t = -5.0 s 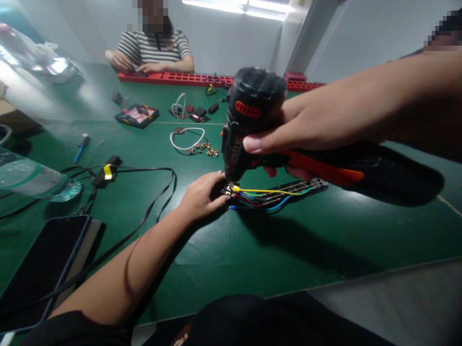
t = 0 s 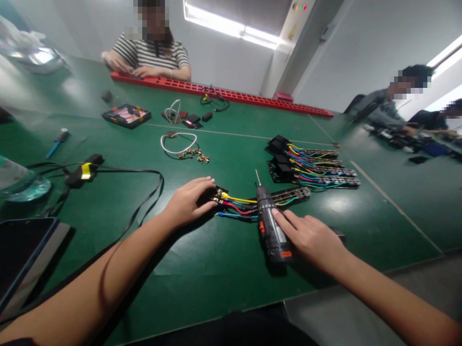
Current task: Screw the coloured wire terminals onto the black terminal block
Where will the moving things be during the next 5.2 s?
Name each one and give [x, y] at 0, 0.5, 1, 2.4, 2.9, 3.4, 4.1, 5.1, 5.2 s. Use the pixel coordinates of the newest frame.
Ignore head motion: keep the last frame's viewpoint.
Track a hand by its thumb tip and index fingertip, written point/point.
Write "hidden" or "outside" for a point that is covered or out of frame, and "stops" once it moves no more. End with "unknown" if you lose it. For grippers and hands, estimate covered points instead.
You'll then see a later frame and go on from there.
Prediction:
black and orange cordless screwdriver: [276, 235] [271, 234] [267, 235] [266, 241] stops
black terminal block with coloured wires: [234, 203] [233, 202] [232, 202] [225, 201] stops
left hand: [215, 203]/[215, 186] [215, 202]/[215, 187] [214, 203]/[216, 187] [218, 204]/[215, 193] [219, 205]/[216, 194] [218, 205]/[217, 194] [217, 204]/[217, 197] stops
right hand: [293, 226]/[274, 211] [288, 227]/[273, 212] [283, 236]/[269, 212] [233, 197]/[235, 200] stops

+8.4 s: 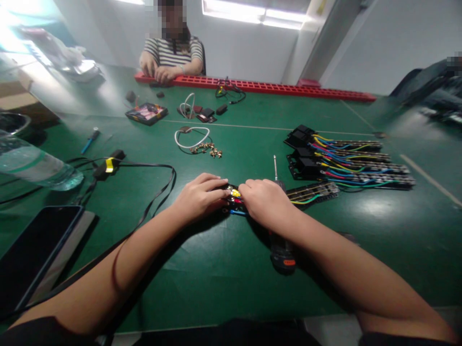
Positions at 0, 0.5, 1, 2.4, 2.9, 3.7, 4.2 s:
right hand: [245, 194]/[246, 197] [239, 197]/[234, 196] [239, 199]/[236, 196] [245, 195]/[246, 199] [242, 199]/[235, 197] [241, 199]/[237, 198] [241, 203]/[235, 196]

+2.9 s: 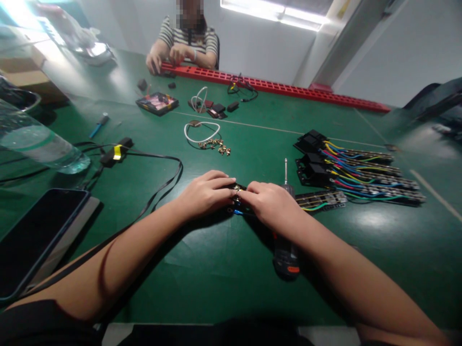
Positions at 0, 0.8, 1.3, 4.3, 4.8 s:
black terminal block with coloured wires: [239, 202] [239, 202] [239, 201] [251, 203] [250, 202]

